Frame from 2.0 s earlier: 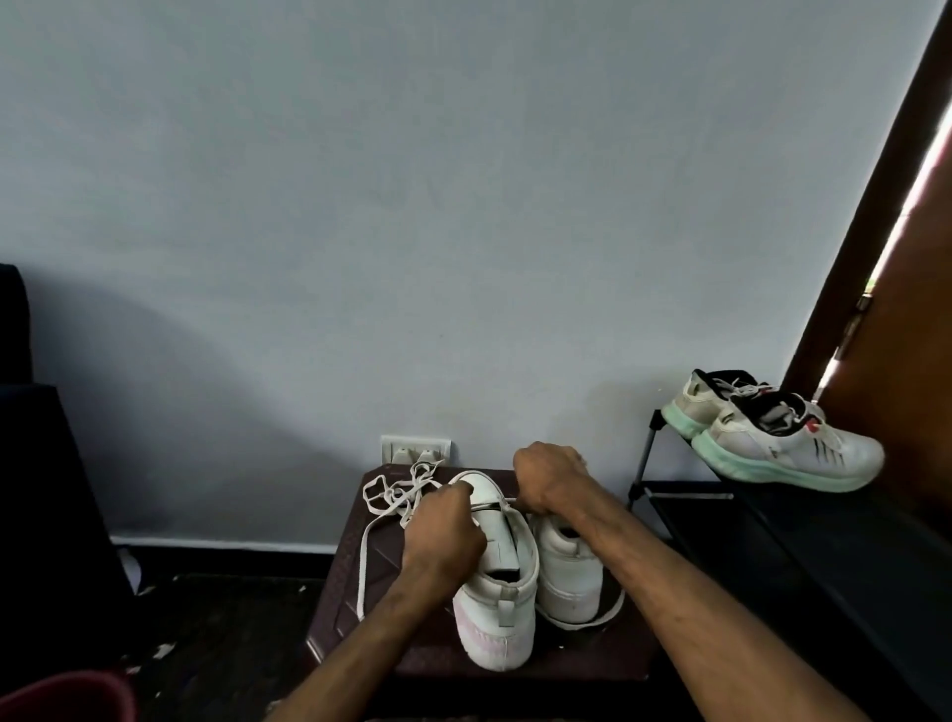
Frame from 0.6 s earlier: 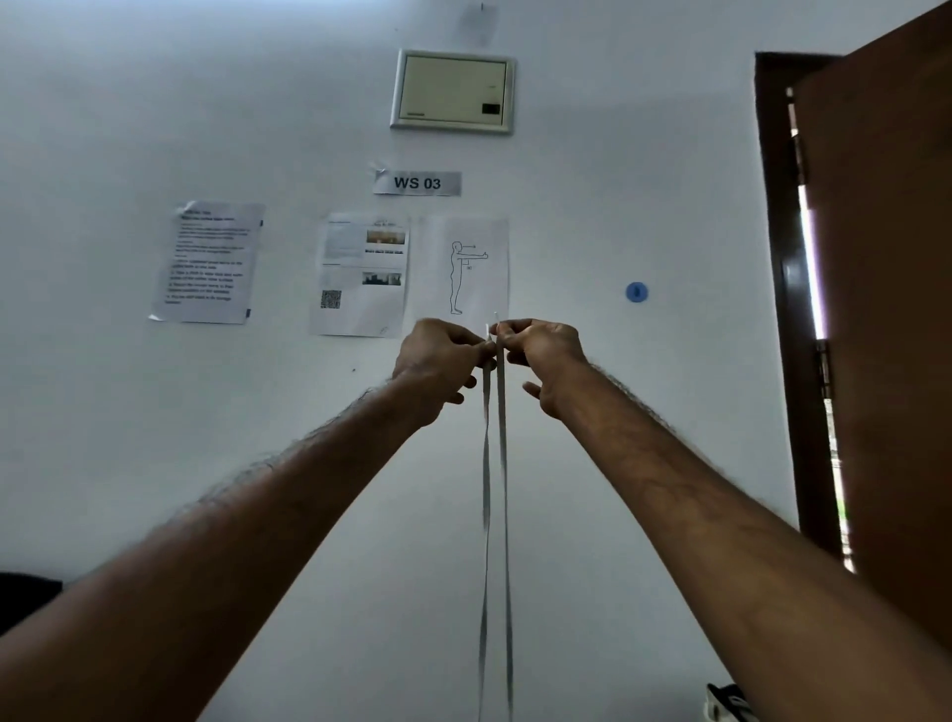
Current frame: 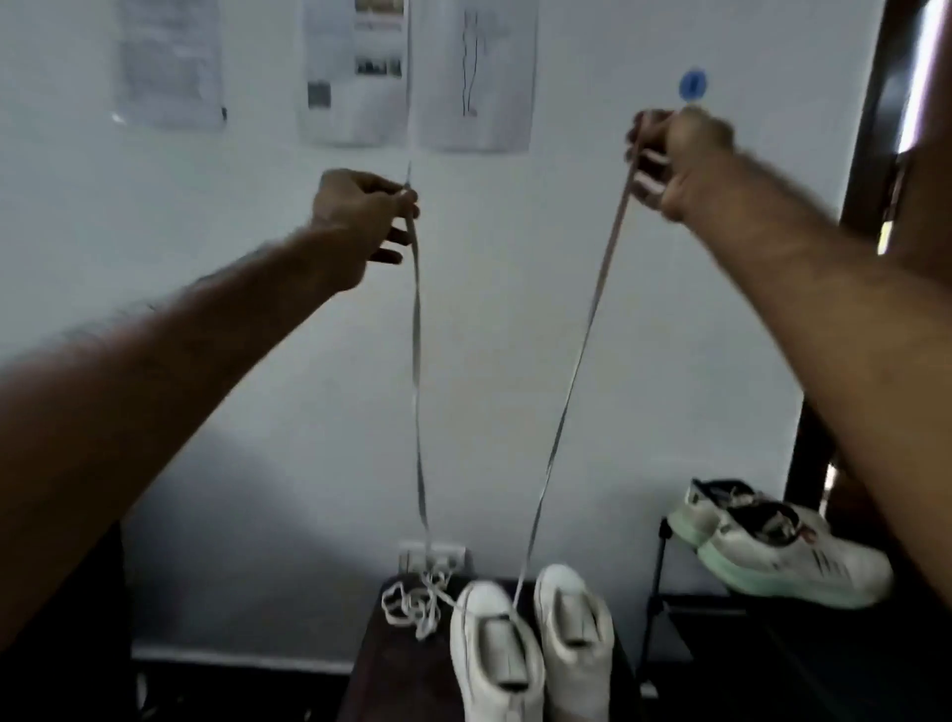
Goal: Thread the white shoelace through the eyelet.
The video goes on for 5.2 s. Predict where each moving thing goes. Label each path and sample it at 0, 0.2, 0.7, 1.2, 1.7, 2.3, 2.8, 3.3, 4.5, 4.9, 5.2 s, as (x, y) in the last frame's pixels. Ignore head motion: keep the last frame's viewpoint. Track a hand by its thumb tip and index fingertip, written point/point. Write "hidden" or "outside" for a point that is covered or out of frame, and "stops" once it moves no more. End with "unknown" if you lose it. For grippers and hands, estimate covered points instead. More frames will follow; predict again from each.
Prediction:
white sneaker with pink heel: (498, 659) (498, 659) (499, 671) (493, 665) (490, 672) (454, 663) (445, 659) (458, 660) (470, 660) (459, 665) (459, 665)
white shoelace: (418, 424) (361, 590) (381, 650) (383, 650) (385, 652) (387, 653) (421, 646) (380, 654) (362, 647) (383, 700) outside
left hand: (411, 194)/(413, 203) (412, 394)/(411, 401) (482, 614)/(472, 633) (461, 624)/(472, 621) (469, 628)/(473, 633) (448, 638)/(459, 650) (409, 649)/(417, 653) (461, 628)/(452, 640) (86, 666)/(104, 674) (287, 641)/(267, 682) (332, 655)/(312, 695)
right hand: (649, 138)/(634, 124) (623, 252)/(615, 257) (492, 602)/(486, 600) (475, 617)/(477, 618) (480, 623)/(481, 625) (492, 633)/(479, 628) (483, 644)/(477, 632) (482, 648)/(479, 633) (485, 656)/(483, 633) (437, 627)/(430, 603) (365, 661)/(366, 644)

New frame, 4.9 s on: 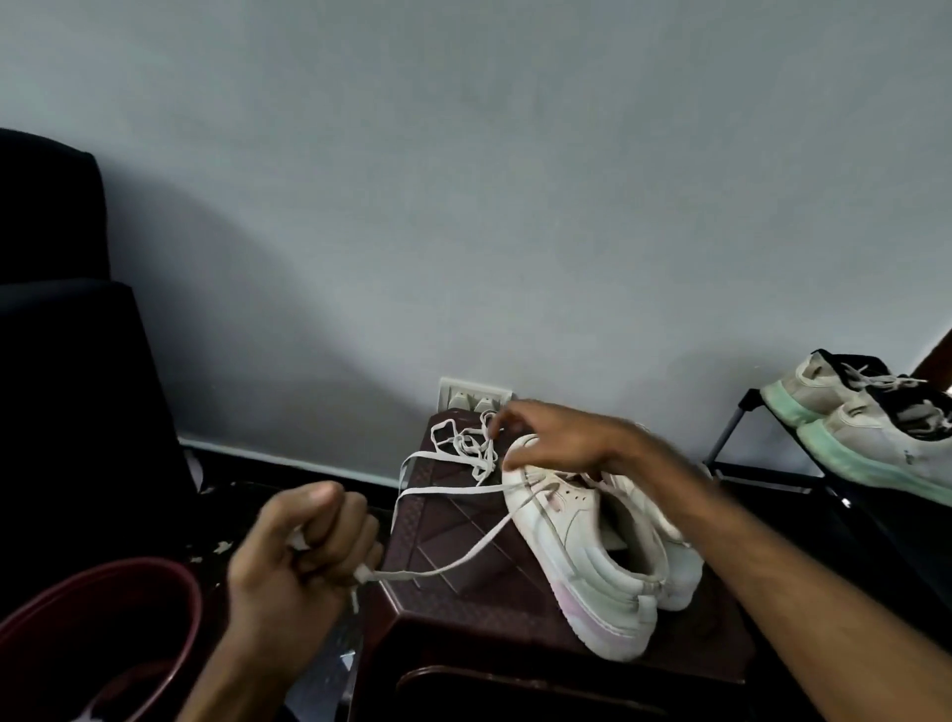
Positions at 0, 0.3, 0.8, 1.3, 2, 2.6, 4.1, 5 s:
white sneaker with pink heel: (582, 548) (582, 548) (582, 548) (582, 548) (590, 554) (598, 560) (537, 558) (544, 568)
white shoelace: (464, 557) (440, 561) (523, 320) (502, 406) (506, 536) (501, 551) (463, 541) (581, 502)
left hand: (336, 473)/(313, 519) (392, 491)/(368, 529) (535, 527)/(518, 546) (417, 290)/(473, 311) (552, 418)/(571, 425) (565, 464)/(573, 462) (566, 477)/(572, 479) (565, 499)/(570, 486)
right hand: (505, 469)/(495, 442) (416, 488)/(416, 471) (490, 162)/(478, 152) (504, 301)/(489, 287) (590, 483)/(593, 485) (602, 474)/(592, 475) (591, 488)/(587, 496) (598, 494)/(612, 499)

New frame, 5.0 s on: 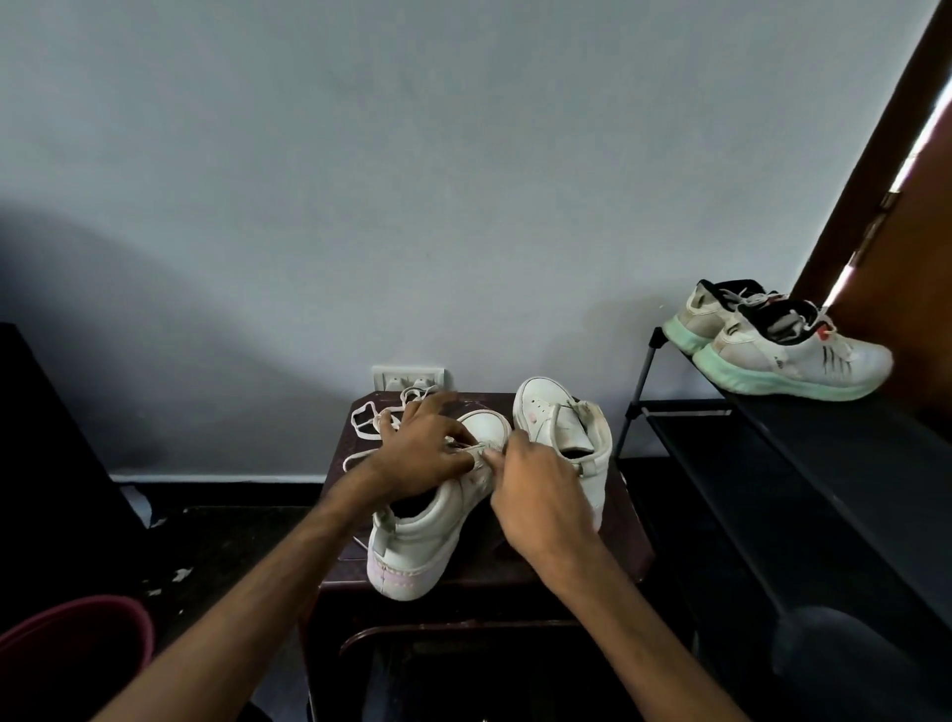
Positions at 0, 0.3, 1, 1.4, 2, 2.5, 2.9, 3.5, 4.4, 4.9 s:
white sneaker with pink heel: (433, 514) (430, 512) (430, 511) (431, 512) (431, 511) (431, 510) (432, 510) (431, 510) (436, 510) (455, 502)
white shoelace: (479, 453) (493, 474) (484, 453) (496, 478) (489, 458) (493, 475) (492, 475) (496, 468) (517, 538) (566, 320)
left hand: (471, 454)/(478, 442) (471, 456)/(479, 440) (475, 454)/(477, 441) (472, 457)/(479, 438) (472, 456)/(478, 439) (472, 457)/(478, 440) (473, 459)/(478, 441) (472, 456)/(477, 439) (447, 438)/(461, 417) (425, 405)/(432, 400)
right hand: (490, 441)/(510, 445) (505, 484)/(512, 489) (484, 444)/(503, 451) (532, 495)/(523, 489) (530, 464)/(517, 461) (528, 481)/(516, 473) (527, 486)/(515, 481) (532, 476)/(521, 467) (505, 482)/(512, 488) (641, 176)/(632, 144)

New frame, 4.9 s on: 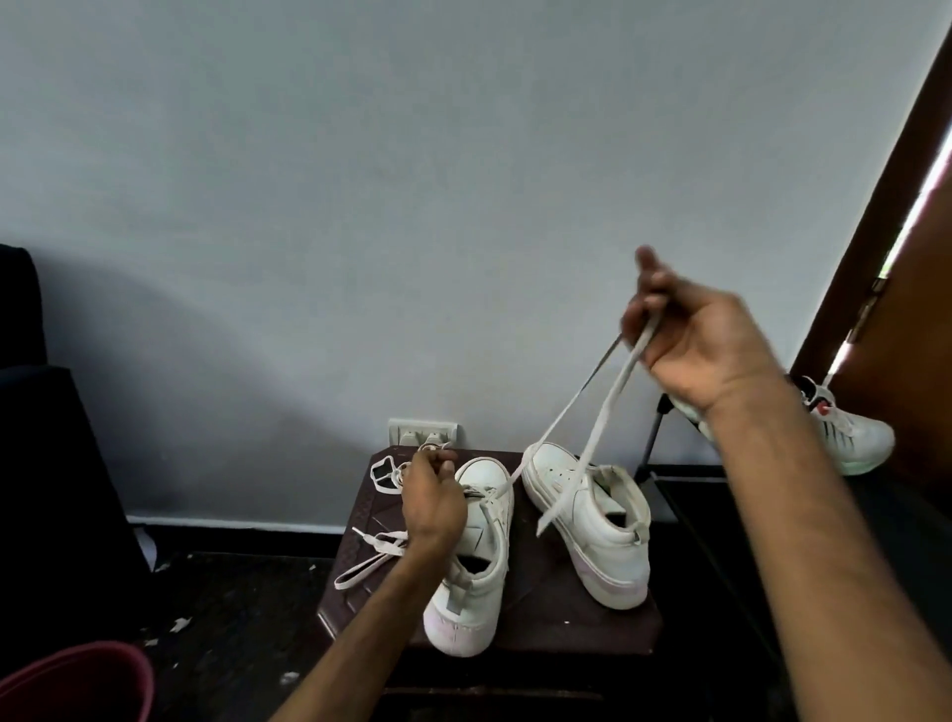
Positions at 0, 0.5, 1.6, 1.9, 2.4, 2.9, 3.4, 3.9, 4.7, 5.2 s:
white sneaker with pink heel: (472, 560) (472, 560) (472, 560) (470, 561) (468, 562) (493, 556) (483, 562) (475, 558) (496, 564) (492, 564)
white shoelace: (580, 395) (542, 396) (501, 493) (490, 492) (459, 491) (461, 493) (466, 495) (426, 500) (471, 512) (480, 507)
left hand: (444, 462)/(451, 458) (510, 357)/(537, 365) (493, 445)/(472, 447) (473, 489)/(455, 491) (445, 501)/(449, 503) (458, 492)/(455, 500) (444, 495)/(446, 512) (395, 500)/(399, 515) (483, 537)/(475, 550) (480, 520)/(476, 529)
right hand: (645, 278)/(637, 251) (596, 297)/(585, 296) (479, 451)/(483, 457) (479, 466)/(478, 466) (462, 496)/(463, 498) (467, 478)/(486, 503) (452, 496)/(470, 497) (460, 504)/(467, 490) (478, 520)/(488, 501) (474, 519)/(485, 500)

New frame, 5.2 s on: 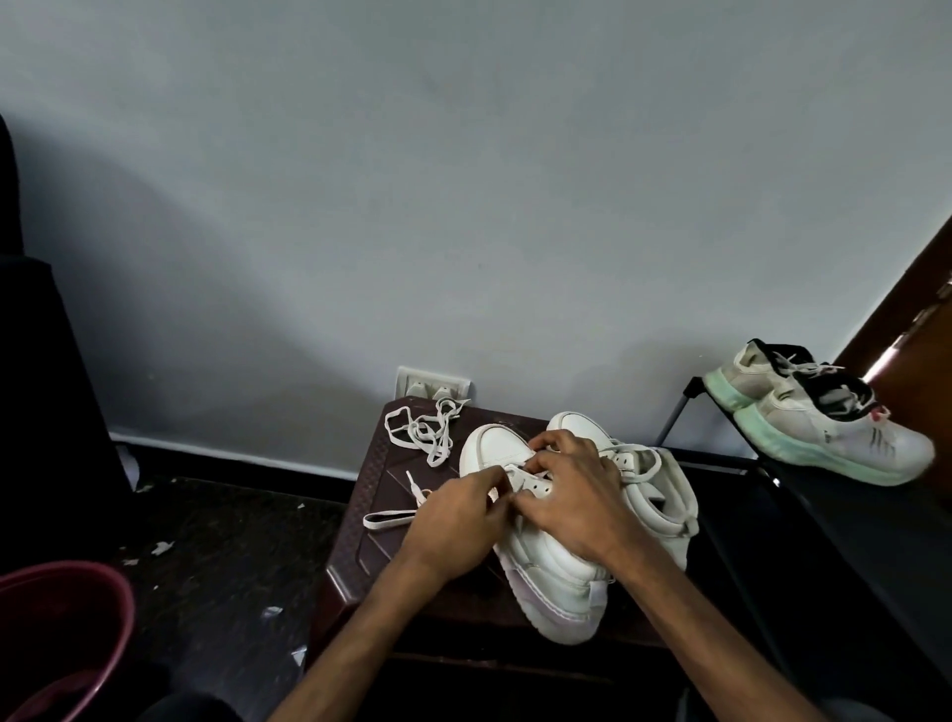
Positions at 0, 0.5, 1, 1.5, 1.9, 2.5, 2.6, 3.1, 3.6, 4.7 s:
white sneaker with pink heel: (537, 545) (539, 543) (541, 544) (535, 542) (545, 532) (545, 532) (545, 532) (545, 532) (564, 549) (504, 515)
white shoelace: (513, 476) (483, 491) (471, 465) (458, 506) (469, 572) (471, 396) (488, 400) (499, 490) (443, 533) (541, 489)
left hand: (512, 491)/(506, 499) (435, 399)/(423, 439) (414, 443)/(408, 463) (427, 471)/(405, 522) (447, 531)/(431, 554) (437, 431)/(439, 415) (425, 375)/(431, 352) (507, 407)/(514, 414) (553, 457)/(540, 464) (524, 464)/(524, 454)
right hand: (505, 489)/(516, 468) (512, 490)/(524, 465) (522, 472)/(520, 427) (526, 469)/(509, 467) (404, 496)/(415, 484) (517, 208)/(520, 214) (499, 251)/(502, 253) (549, 470)/(548, 466) (585, 470)/(556, 465) (559, 508)/(552, 519)

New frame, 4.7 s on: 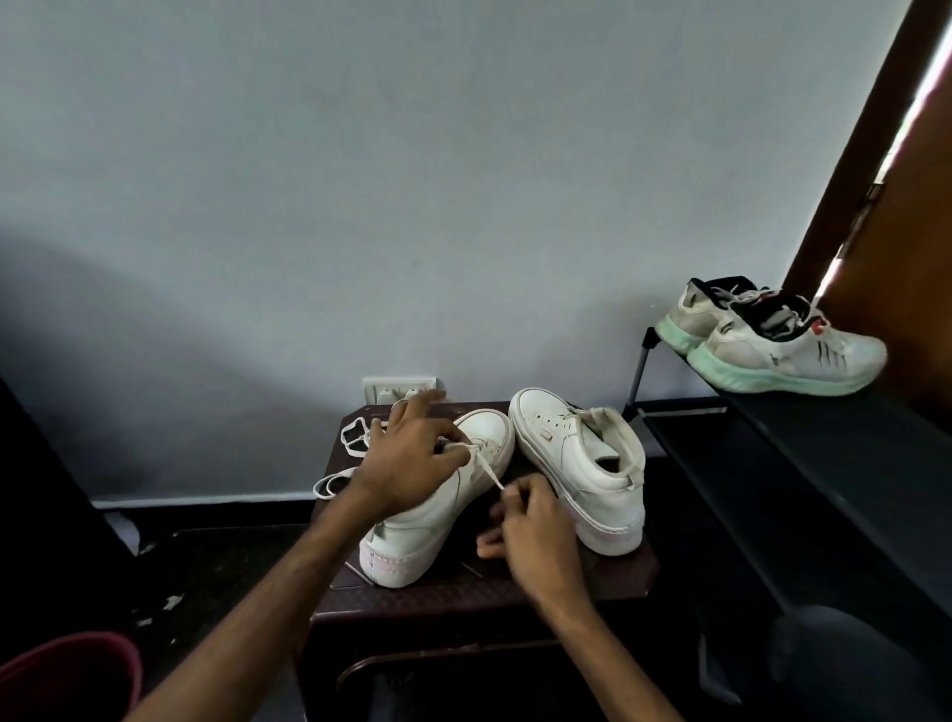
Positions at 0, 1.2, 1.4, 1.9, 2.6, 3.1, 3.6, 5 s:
white shoelace: (488, 470) (492, 487) (478, 454) (480, 449) (488, 484) (491, 485) (467, 447) (491, 330)
left hand: (467, 450)/(469, 440) (475, 466)/(473, 444) (479, 463)/(472, 445) (480, 459)/(470, 443) (476, 462)/(469, 444) (472, 457)/(465, 440) (443, 433)/(444, 438) (306, 94)/(336, 98)
right hand: (509, 485)/(503, 498) (511, 510)/(515, 501) (480, 453)/(496, 453) (481, 448)/(492, 444) (511, 497)/(508, 482) (522, 494)/(516, 478) (490, 461)/(493, 445) (548, 20)/outside

